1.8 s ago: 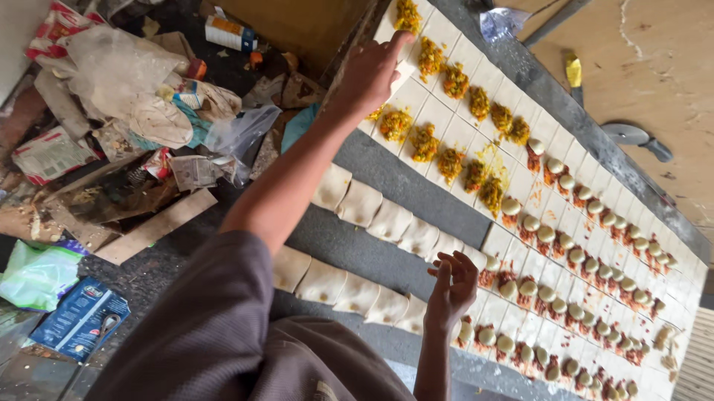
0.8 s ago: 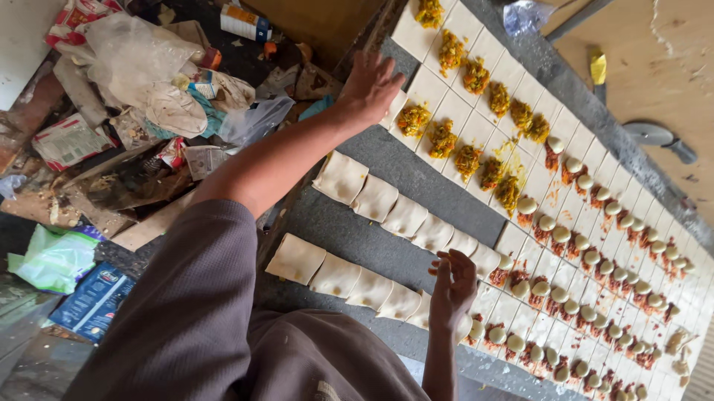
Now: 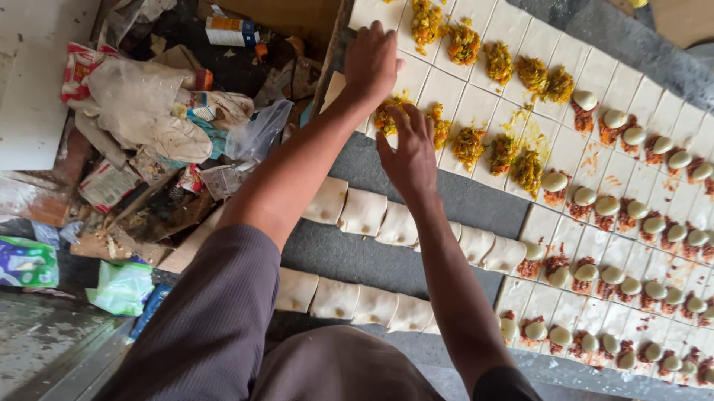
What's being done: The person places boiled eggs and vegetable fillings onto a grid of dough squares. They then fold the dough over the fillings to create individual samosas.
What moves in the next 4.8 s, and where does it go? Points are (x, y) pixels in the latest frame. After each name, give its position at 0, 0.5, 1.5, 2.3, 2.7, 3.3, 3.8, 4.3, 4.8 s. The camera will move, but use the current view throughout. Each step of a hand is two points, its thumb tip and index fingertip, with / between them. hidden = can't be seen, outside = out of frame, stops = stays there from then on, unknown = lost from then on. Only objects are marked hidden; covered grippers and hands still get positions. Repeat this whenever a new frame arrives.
dough piece with yellow vegetable filling: (396, 100) (439, 120) (419, 115) (422, 81) stops
dough piece with yellow vegetable filling: (440, 114) (440, 114) (440, 114) (469, 108) (487, 128) (449, 103) (432, 90) stops
dough piece with yellow vegetable filling: (471, 133) (471, 133) (471, 133) (471, 133) (471, 133) (471, 133) (502, 110) (545, 122) (495, 124)
left hand: (402, 61)/(389, 54) (407, 95)/(414, 61) (375, 122)/(399, 50) (450, 63)/(444, 45) (424, 119)/(452, 74) (414, 105)/(439, 54) (453, 73)/(439, 54) (472, 79)/(487, 53) (445, 114)/(466, 73)
right hand: (383, 136)/(394, 109) (436, 235)/(447, 220) (464, 242)/(476, 226) (460, 198)/(474, 183) (470, 249)/(482, 235) (492, 257)/(504, 244) (494, 174)/(507, 156) (506, 200)/(509, 191) (506, 261)/(510, 251)

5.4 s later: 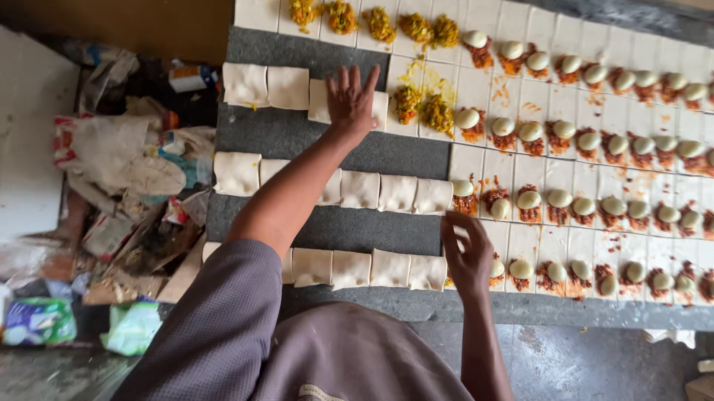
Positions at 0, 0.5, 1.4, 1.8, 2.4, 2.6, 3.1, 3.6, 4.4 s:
dough piece with yellow vegetable filling: (368, 110) (389, 130) stops
dough piece with yellow vegetable filling: (405, 98) (416, 101) (444, 113) (430, 91) (434, 94) (430, 95) (436, 88) (440, 111) (428, 133)
left hand: (370, 127)/(371, 68) (386, 102)/(375, 75) (393, 85)/(404, 61) (387, 61)/(388, 47) (404, 74)/(389, 64) (401, 74)/(386, 67) (400, 74)/(401, 51) (403, 128)/(407, 107) (401, 150)/(416, 98)
right hand: (444, 225)/(444, 214) (405, 121)/(421, 93) (438, 198)/(442, 185) (375, 141)/(396, 109) (380, 121)/(405, 95) (385, 123)/(403, 95) (424, 169)/(430, 155) (486, 210)/(491, 199) (488, 173)/(491, 161)

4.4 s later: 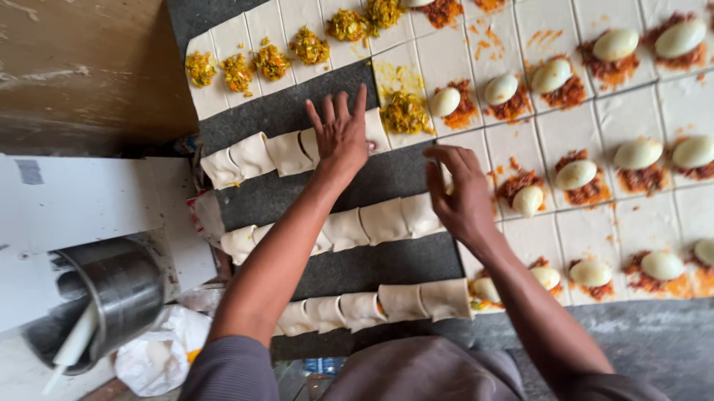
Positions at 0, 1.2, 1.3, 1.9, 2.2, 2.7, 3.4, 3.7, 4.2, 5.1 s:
dough piece with yellow vegetable filling: (368, 131) (387, 147) stops
dough piece with yellow vegetable filling: (403, 100) (408, 93) (413, 96) (412, 110) (400, 128) (403, 143) stops
dough piece with yellow vegetable filling: (203, 74) (203, 74) (203, 74) (203, 74) (203, 74) (203, 74) (236, 83) (232, 94) (226, 53) (251, 59)
left hand: (372, 146)/(362, 88) (399, 86)/(378, 72) (401, 75)/(384, 72) (396, 122)/(387, 92) (403, 137)/(383, 87) (396, 117)/(383, 68) (248, 114)/(238, 117) (241, 121)/(242, 119) (201, 45)/(195, 42) (244, 39)/(244, 40)
right hand: (430, 164)/(430, 149) (419, 124)/(419, 98) (428, 127)/(429, 107) (478, 173)/(478, 164) (479, 196)/(479, 187) (457, 204)/(454, 195) (330, 216)/(321, 198) (328, 207)/(323, 192) (347, 187)/(346, 179) (351, 185)/(348, 178)

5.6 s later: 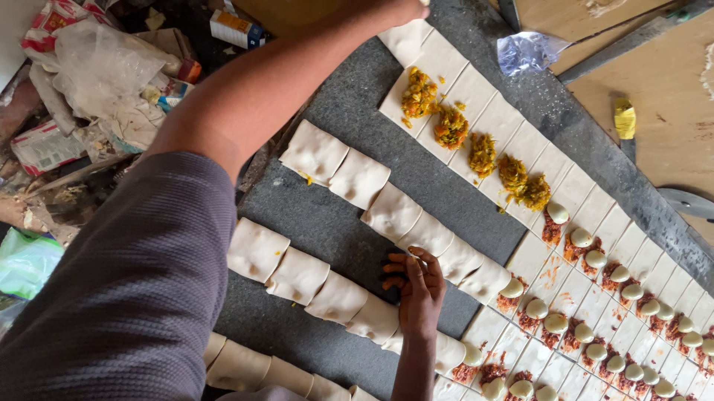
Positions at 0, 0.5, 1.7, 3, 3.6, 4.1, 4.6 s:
dough piece with yellow vegetable filling: (406, 39) hidden (433, 30) stops
dough piece with yellow vegetable filling: (423, 86) (423, 86) (434, 120) (431, 97) stops
dough piece with yellow vegetable filling: (457, 116) (457, 116) (457, 116) (468, 117) (459, 141) (485, 144) (485, 144)
dough piece with yellow vegetable filling: (489, 143) (489, 143) (489, 143) (489, 143) (489, 143) (468, 143) (503, 156)
right hand: (414, 260)/(410, 248) (409, 261)/(407, 250) (409, 254)/(406, 244) (401, 246)/(395, 237) (396, 246)/(391, 237) (405, 244)/(395, 238) (410, 242)/(395, 237)

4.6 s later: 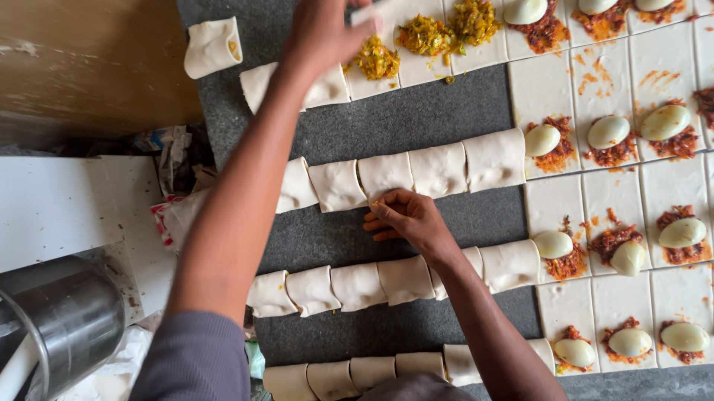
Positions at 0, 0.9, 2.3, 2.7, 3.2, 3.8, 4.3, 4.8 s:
dough piece with yellow vegetable filling: (373, 50) (358, 67) (347, 61) stops
dough piece with yellow vegetable filling: (423, 31) (423, 31) (420, 77) (407, 56) (389, 52) stops
dough piece with yellow vegetable filling: (474, 20) (474, 20) (474, 20) (474, 20) (474, 20) (453, 10) (451, 11) outside
left hand: (378, 27)/(363, 8) (372, 37)/outside (427, 97)/(412, 89) (415, 74)/(412, 26) (404, 72)/outside outside outside outside
right hand: (377, 206)/(372, 207) (377, 204)/(371, 203) (366, 213)/(360, 210) (364, 217)/(358, 212) (373, 224)/(366, 219) (380, 230)/(374, 220) (395, 236)/(385, 228) (410, 55)/(443, 2)

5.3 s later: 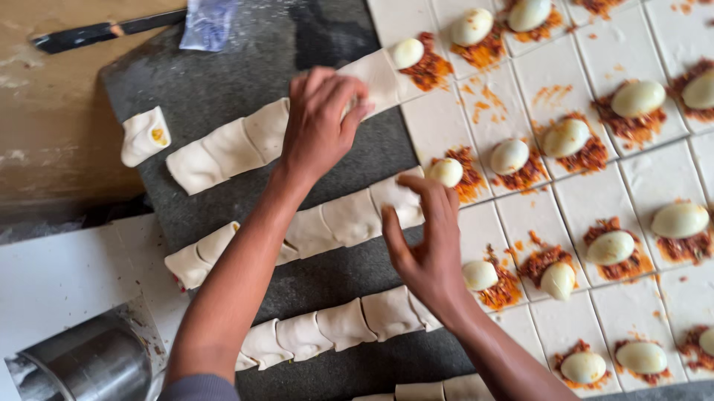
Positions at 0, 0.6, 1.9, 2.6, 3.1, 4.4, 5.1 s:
dough piece with yellow vegetable filling: (370, 82) (375, 58) hidden hidden hidden hidden hidden
dough piece with boiled egg and red sauce: hidden hidden (454, 292) (445, 328) (462, 307) (482, 300) (477, 303)
left hand: (375, 100)/(363, 91) (364, 61)/(336, 25) (441, 298)/(421, 283) (430, 317)/(419, 319) (448, 285)/(432, 281) (463, 271)/(444, 266) (476, 297)/(445, 281)
right hand: (389, 210)/(401, 180) (457, 250)/(468, 232) outside (468, 397)/(451, 381) (474, 390)/(454, 380) (480, 386)/(466, 370) (500, 375)/(476, 361)

